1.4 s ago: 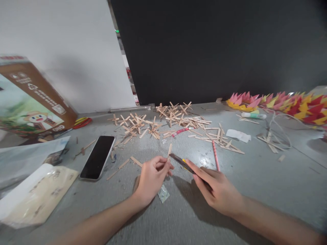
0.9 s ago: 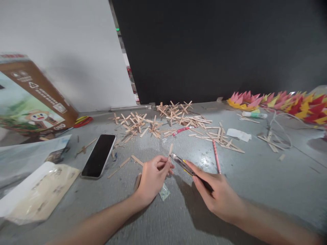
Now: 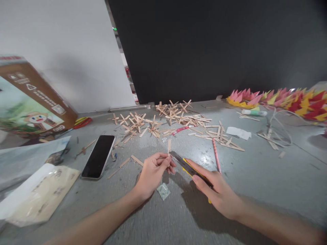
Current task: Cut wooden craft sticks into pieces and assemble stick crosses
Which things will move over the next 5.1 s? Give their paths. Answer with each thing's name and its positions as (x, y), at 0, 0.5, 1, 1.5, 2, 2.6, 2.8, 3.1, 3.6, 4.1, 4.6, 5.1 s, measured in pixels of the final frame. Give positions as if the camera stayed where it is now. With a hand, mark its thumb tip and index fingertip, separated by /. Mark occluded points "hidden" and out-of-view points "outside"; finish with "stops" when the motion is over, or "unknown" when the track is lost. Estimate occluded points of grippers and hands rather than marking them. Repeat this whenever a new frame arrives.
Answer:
yellow utility knife: (192, 171) (194, 175) (195, 175) (191, 174) (177, 171) (182, 170) (182, 167) (181, 165) (179, 161) (183, 158) (185, 154) (195, 152)
wooden craft stick: (169, 150) (169, 151) (168, 150) (178, 157) (178, 155) (180, 156) (180, 156) (180, 156) (177, 153) (174, 150) (168, 149) (170, 158)
left hand: (178, 158)/(177, 163) (179, 159)/(177, 160) (179, 158)/(177, 159) (186, 171)/(182, 168) (187, 176)/(183, 169) (185, 175)/(183, 169) (186, 174)/(183, 169) (186, 170)/(183, 171) (184, 170)/(184, 182) (182, 163)/(178, 166) (174, 155)/(171, 161) (177, 158)/(175, 164)
right hand: (200, 178)/(190, 162) (199, 183)/(189, 163) (201, 178)/(190, 161) (198, 172)/(191, 168) (190, 164)/(180, 162) (189, 166)/(183, 166) (188, 166)/(183, 165) (187, 166)/(183, 165) (185, 167)/(183, 165) (188, 163)/(186, 162) (189, 160)/(187, 160) (191, 155)/(190, 156)

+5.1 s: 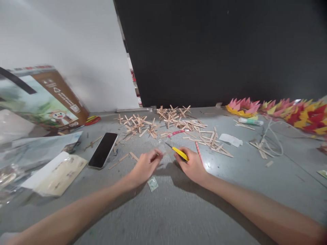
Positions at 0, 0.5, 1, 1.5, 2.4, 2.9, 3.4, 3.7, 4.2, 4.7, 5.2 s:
yellow utility knife: (178, 152) (180, 151) (179, 152) (180, 149) (171, 147) (172, 146) (172, 146) (172, 146) (173, 147) (171, 147) (181, 139)
pink pencil: (199, 154) (199, 154) (199, 154) (199, 154) (207, 165) (210, 170) (164, 160) (173, 175) (196, 159) (190, 163) (189, 161)
wooden craft stick: (161, 156) (143, 151) stops
wooden craft stick: (133, 172) (133, 172) (131, 182) (156, 167) (163, 170) (164, 168) (165, 165) (166, 165) (167, 164) (167, 163) (168, 161)
left hand: (168, 157)/(166, 163) (143, 151)/(142, 152) (142, 167)/(139, 171) (161, 154)/(159, 161) (170, 170)/(175, 165) (171, 173)/(176, 163) (169, 172)/(177, 160) (168, 172)/(176, 160) (166, 169)/(174, 166) (167, 170)/(173, 167) (166, 171)/(175, 164)
right hand: (181, 156)/(181, 157) (180, 154)/(181, 157) (179, 155)/(182, 159) (180, 152)/(182, 155) (185, 156)/(180, 147) (205, 150)/(197, 144) (182, 155)/(180, 151) (180, 162)/(180, 159) (186, 153)/(179, 154) (184, 154)/(177, 150) (186, 154)/(181, 147)

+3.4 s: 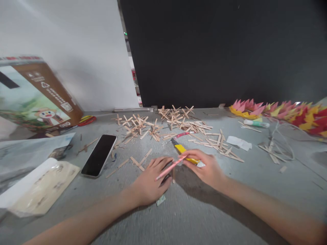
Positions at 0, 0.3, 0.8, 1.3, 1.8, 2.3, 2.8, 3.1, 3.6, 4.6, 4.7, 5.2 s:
yellow utility knife: (184, 152) (184, 152) (182, 152) (178, 152) (188, 142) stops
pink pencil: (171, 167) (181, 184) (209, 166) (201, 170) (198, 167) (202, 164) (200, 163) (199, 166) (198, 171) stops
left hand: (175, 179)/(184, 165) (174, 179)/(183, 166) (173, 177)/(181, 173) (173, 177)/(180, 173) (172, 178)/(182, 171) (171, 182)/(185, 177) (176, 181)/(181, 181) (179, 185)/(181, 179) (178, 184)/(179, 162) (178, 185)/(179, 157) (179, 184)/(179, 157) (179, 185)/(178, 160)
right hand: (192, 161)/(188, 156) (188, 168)/(187, 165) (196, 159)/(187, 160) (192, 160)/(184, 155) (194, 159)/(188, 151) (194, 158)/(190, 158) (195, 156)/(192, 168) (193, 162)/(187, 169) (191, 171)/(186, 174) (189, 174)/(188, 177) stops

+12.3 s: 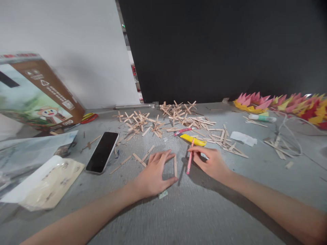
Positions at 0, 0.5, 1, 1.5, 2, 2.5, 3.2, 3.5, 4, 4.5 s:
pink pencil: (191, 157) (204, 160) (198, 157) (206, 159) (204, 171) (202, 170) stops
left hand: (182, 181)/(180, 154) (182, 181)/(180, 153) (181, 183)/(178, 153) (182, 184)/(180, 156) (183, 185)/(180, 157) (182, 184)/(180, 157) (182, 184)/(180, 157) (182, 184)/(180, 157) (182, 184)/(180, 157) (177, 176)/(179, 154)
right hand: (198, 156)/(193, 154) (200, 154)/(199, 160) (192, 156)/(192, 164) (203, 154)/(190, 156) (190, 172)/(188, 175) (188, 169)/(191, 176) stops

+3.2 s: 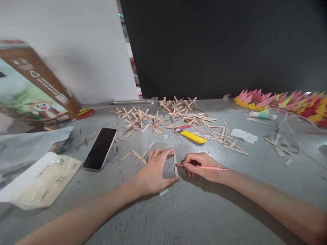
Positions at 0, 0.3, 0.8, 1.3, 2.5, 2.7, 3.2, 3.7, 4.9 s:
left hand: (182, 181)/(180, 154) (182, 181)/(180, 154) (182, 181)/(180, 154) (177, 173)/(180, 151) (182, 181)/(180, 154) stops

